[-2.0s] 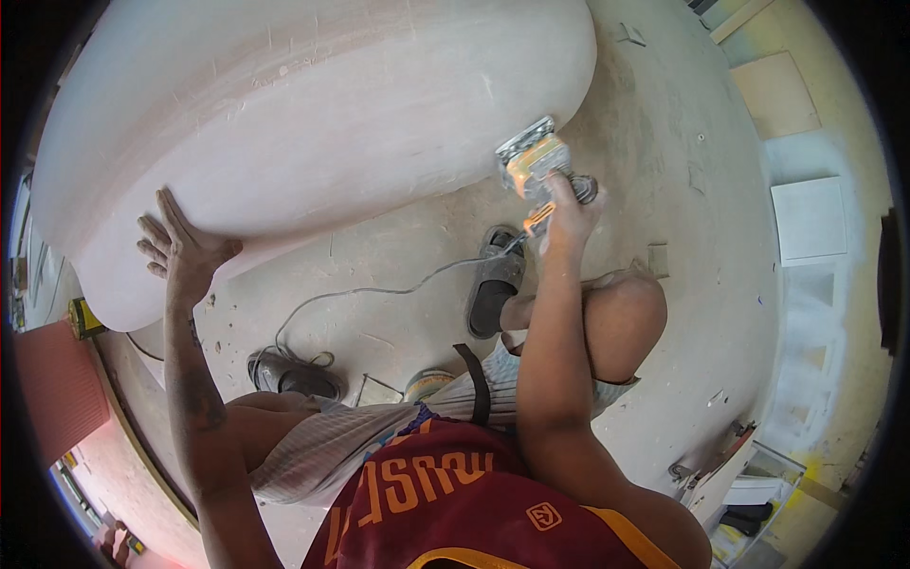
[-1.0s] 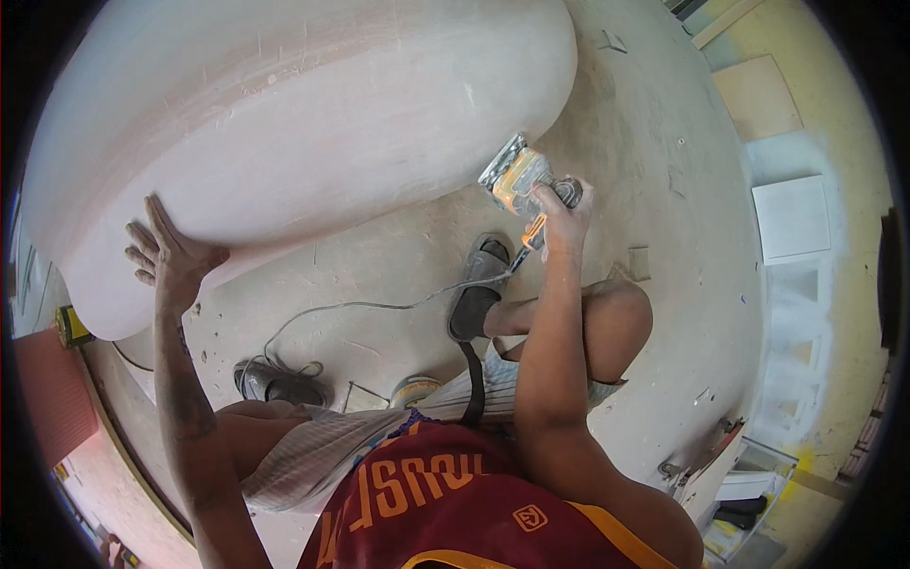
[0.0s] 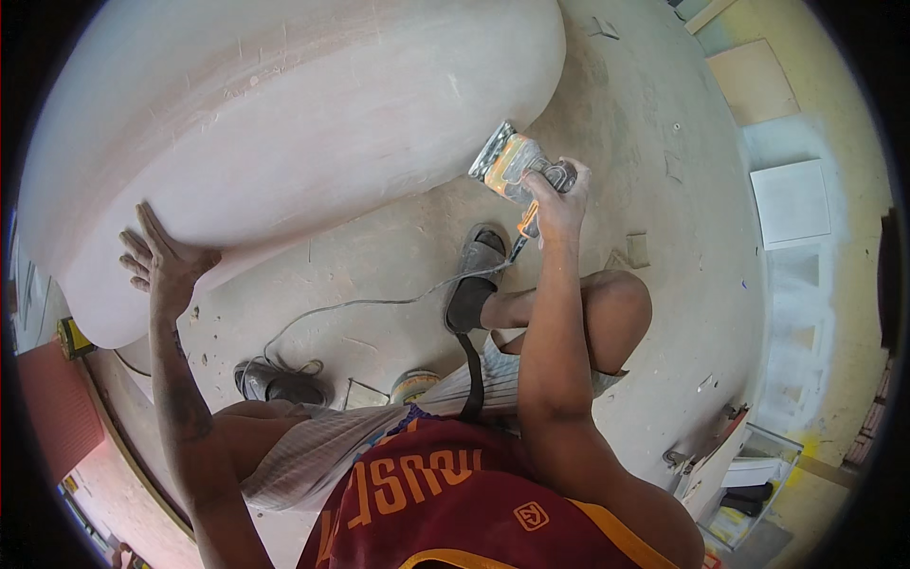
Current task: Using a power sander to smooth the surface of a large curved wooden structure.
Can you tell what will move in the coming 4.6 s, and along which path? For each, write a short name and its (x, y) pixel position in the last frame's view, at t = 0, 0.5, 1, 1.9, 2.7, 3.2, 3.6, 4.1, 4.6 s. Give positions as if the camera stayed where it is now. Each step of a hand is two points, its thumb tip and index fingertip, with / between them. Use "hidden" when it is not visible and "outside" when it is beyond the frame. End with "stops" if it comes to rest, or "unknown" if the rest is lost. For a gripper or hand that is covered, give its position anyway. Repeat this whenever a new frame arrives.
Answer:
orange and gray power sander: (513, 164) (518, 157) (523, 151) (480, 135) (386, 200) (481, 175) (421, 202) (478, 176) (381, 222)
right hand: (528, 173)/(560, 161) (530, 168)/(567, 152) (532, 161)/(571, 146) (483, 155)/(526, 119) (383, 250)/(388, 217) (488, 196)/(528, 180) (416, 248)/(452, 213) (485, 205)/(524, 184) (372, 278)/(401, 238)

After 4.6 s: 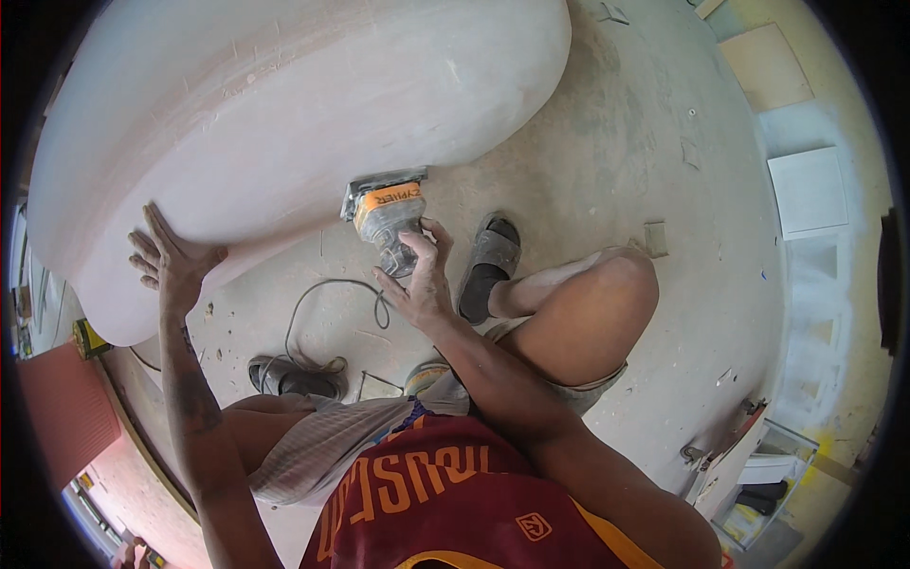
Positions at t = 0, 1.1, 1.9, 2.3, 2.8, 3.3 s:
orange and gray power sander: (388, 213) (364, 210) (297, 232) (298, 236) (354, 209) (252, 259)
left hand: (217, 248)/(148, 208) (341, 257)/(397, 227) (294, 269)/(311, 251) (294, 270)/(312, 251) (364, 218)/(387, 205) (250, 286)/(273, 265)
right hand: (381, 270)/(408, 230) (376, 256)/(414, 211) (292, 245)/(295, 254) (298, 238)/(299, 260) (369, 185)/(365, 210) (250, 259)/(255, 282)

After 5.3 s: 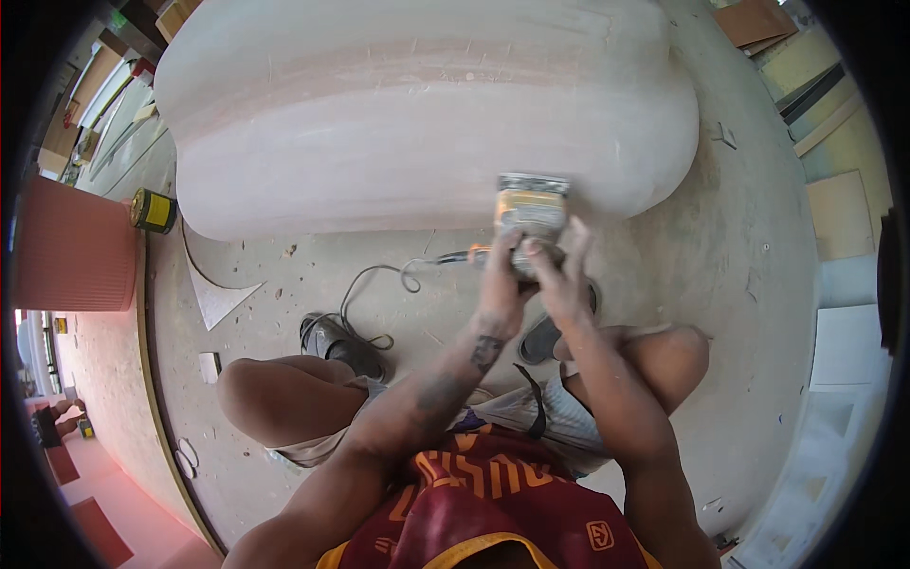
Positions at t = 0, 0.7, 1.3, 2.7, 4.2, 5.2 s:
orange and gray power sander: (530, 212) (511, 210) (399, 203) (415, 208) (579, 203) (515, 225)
left hand: (513, 233)/(538, 234) (500, 232)/(522, 231) (369, 225)/(410, 218) (393, 227)/(428, 232) (440, 206)/(421, 134) (523, 236)/(541, 251)
right hand: (534, 239)/(565, 221) (524, 225)/(544, 216) (387, 222)/(433, 210) (408, 217)/(444, 223) (575, 219)/(626, 210) (516, 288)/(537, 222)

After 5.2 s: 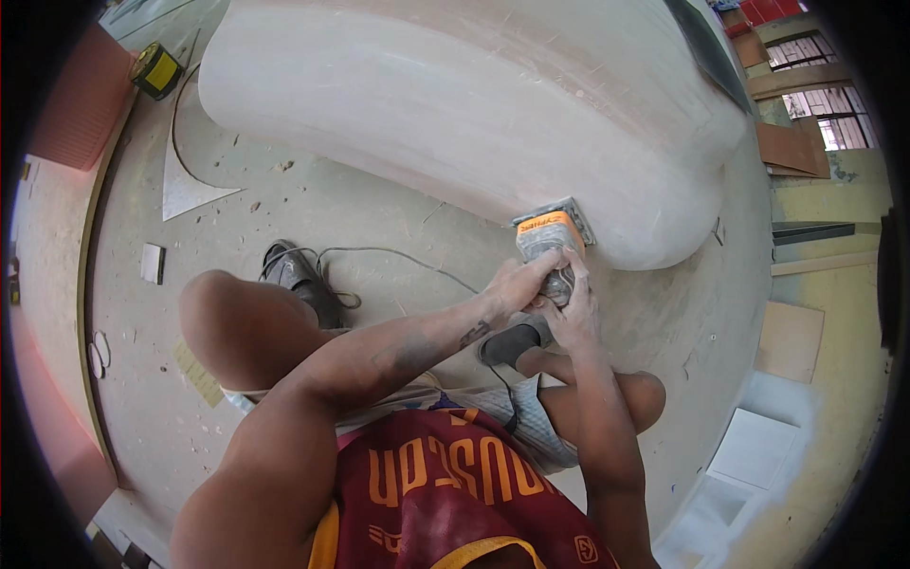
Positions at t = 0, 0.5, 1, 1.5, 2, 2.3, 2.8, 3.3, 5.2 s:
orange and gray power sander: (550, 240) (475, 197) (484, 201) (492, 202) (520, 216) (465, 189) (351, 144) (465, 164) (567, 240)
left hand: (559, 255)/(559, 272) (467, 204)/(490, 223) (454, 220)/(469, 220) (469, 220)/(480, 214) (509, 223)/(523, 239) (449, 196)/(468, 211) (318, 149)/(348, 159) (457, 192)/(438, 165) (579, 292)/(582, 267)
right hand: (528, 297)/(571, 246) (449, 269)/(476, 201) (453, 277)/(470, 206) (463, 273)/(487, 203) (493, 282)/(523, 214) (437, 261)/(462, 186) (322, 213)/(337, 140) (437, 223)/(479, 158) (570, 277)/(558, 256)

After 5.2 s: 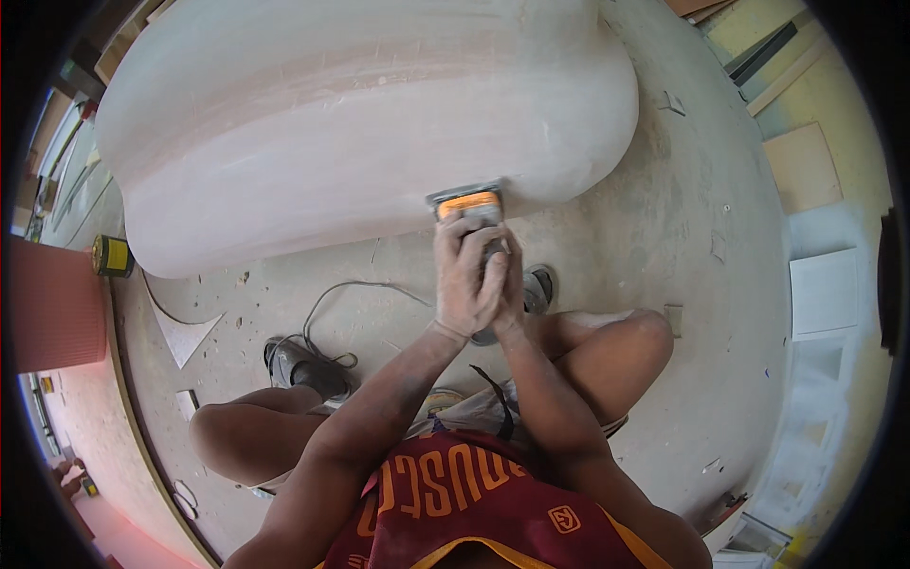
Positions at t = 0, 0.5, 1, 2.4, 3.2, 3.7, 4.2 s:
orange and gray power sander: (469, 212) (557, 213) (458, 237) (541, 227) (491, 229) (508, 235) (533, 231)
left hand: (501, 257)/(492, 231) (410, 207)/(386, 141) (332, 198)/(324, 107) stops
right hand: (495, 245)/(482, 229) (574, 228)/(601, 224) (444, 262)/(489, 255) (545, 243)/(570, 247) (482, 253)/(520, 251) (515, 251)/(523, 253) (533, 244)/(540, 244)

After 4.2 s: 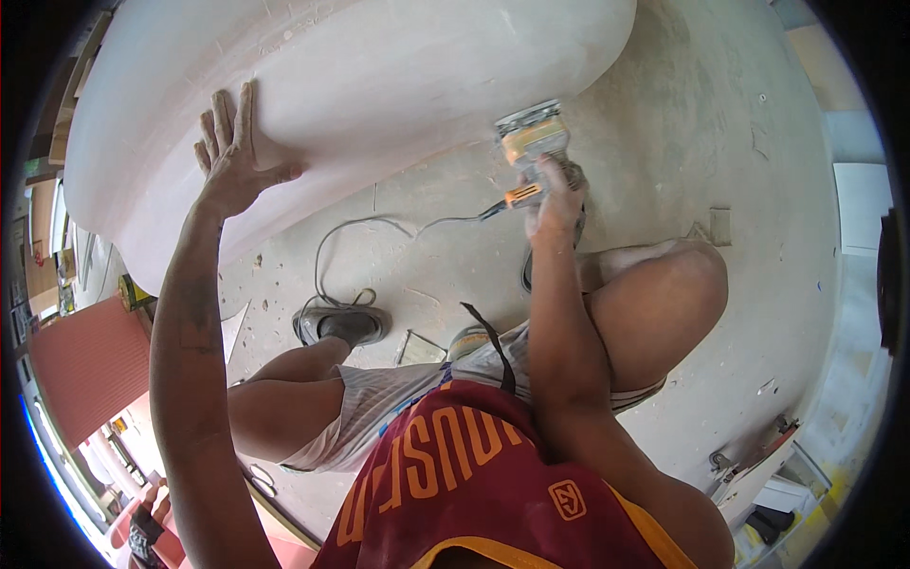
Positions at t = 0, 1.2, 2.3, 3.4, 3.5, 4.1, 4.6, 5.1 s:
orange and gray power sander: (536, 144) (470, 169) (480, 171) (490, 163) (512, 157) (541, 142) stops
right hand: (538, 159)/(548, 157) (487, 182)/(491, 187) (493, 180)/(509, 191) (505, 175)/(516, 184) (529, 168)/(536, 172) (560, 156)/(575, 163) (562, 154)/(568, 165) (561, 161)/(564, 169)

